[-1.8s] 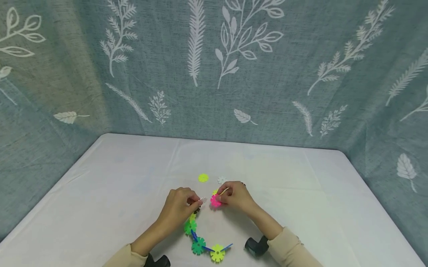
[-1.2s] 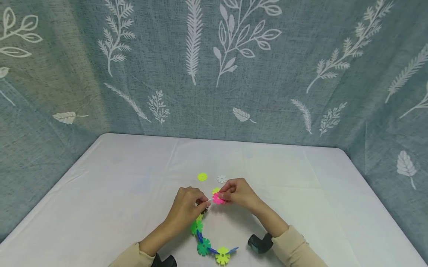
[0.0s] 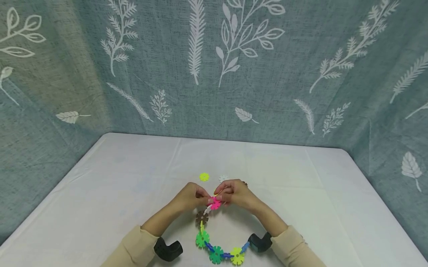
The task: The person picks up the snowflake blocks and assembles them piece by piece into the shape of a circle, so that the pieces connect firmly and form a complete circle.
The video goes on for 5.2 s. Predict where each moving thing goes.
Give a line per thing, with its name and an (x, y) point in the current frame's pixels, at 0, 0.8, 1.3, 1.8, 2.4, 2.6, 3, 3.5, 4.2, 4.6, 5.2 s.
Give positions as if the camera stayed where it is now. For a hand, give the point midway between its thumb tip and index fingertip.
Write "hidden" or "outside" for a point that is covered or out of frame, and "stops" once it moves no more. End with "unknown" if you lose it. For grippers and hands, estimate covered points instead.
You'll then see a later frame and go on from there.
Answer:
curved chain of multicolored snowflake blocks: (203, 239) (202, 240) (201, 239) (204, 238) (210, 242) stops
brown snowflake block: (244, 185) (244, 185) (244, 185) (244, 185) (244, 185) (244, 185) (244, 185) (242, 187) (243, 185) (236, 191) (226, 195)
left hand: (203, 199) (198, 200) (197, 199) (200, 198) (202, 201) (203, 196) (213, 199) (208, 199) stops
right hand: (208, 194) (210, 191) (216, 195) (216, 197) (214, 198) (214, 198) (214, 197) (228, 180) (233, 185) (228, 187) (218, 189)

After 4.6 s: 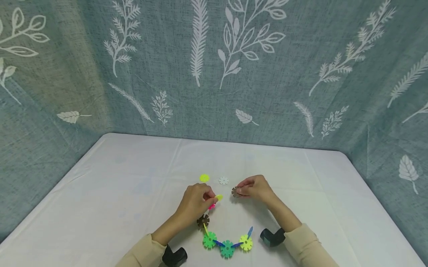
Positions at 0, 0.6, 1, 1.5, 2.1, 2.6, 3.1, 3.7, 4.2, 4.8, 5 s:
curved chain of multicolored snowflake blocks: (210, 240) (210, 241) (206, 243) (208, 248) (209, 252) (208, 248) (208, 249) (209, 247) (214, 247) (221, 245) (219, 244)
pink snowflake block: (212, 206) (214, 207) (212, 208) (206, 209) (203, 213) (197, 212) (198, 213) (200, 211) stops
yellow snowflake block: (219, 197) (220, 198) (219, 199) (213, 203) (209, 206) (203, 204) stops
brown snowflake block: (236, 192) (226, 196) (224, 197) (219, 198) (215, 200) (209, 197) stops
white snowflake block: (223, 180) (223, 180) (223, 180) (223, 180) (223, 180) (223, 180) (226, 182) (226, 191) (221, 193) (218, 194) (217, 193)
left hand: (207, 199) (209, 199) (208, 201) (207, 192) (205, 197) (198, 196) (199, 196) (201, 194) (201, 194) (201, 195) (204, 192)
right hand: (228, 188) (219, 190) (216, 192) (213, 193) (218, 184) (217, 178) (217, 181) (219, 189) (214, 192) (212, 192) (211, 192)

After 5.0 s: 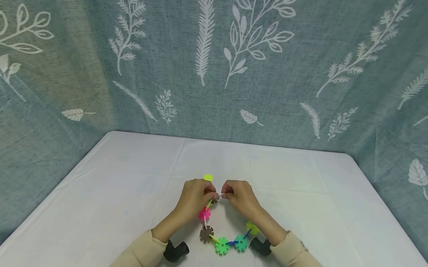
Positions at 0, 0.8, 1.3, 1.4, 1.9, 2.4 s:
pink snowflake block: (205, 214) (199, 220) (196, 220) (197, 220) (195, 221) (202, 217)
yellow snowflake block: (209, 204) (202, 211) (198, 211) (198, 212) (199, 211) (205, 209)
brown snowflake block: (215, 199) (207, 206) (203, 205) (203, 205) (203, 206) (211, 203)
white snowflake block: (221, 195) (212, 198) (207, 198) (208, 198) (209, 198) (217, 196)
yellow snowflake block: (208, 178) (208, 178) (207, 178) (207, 178) (215, 181) (231, 185)
left hand: (208, 194) (203, 197) (199, 197) (199, 196) (200, 197) (207, 195)
right hand: (214, 193) (212, 177) (201, 176) (200, 177) (208, 180) (224, 182)

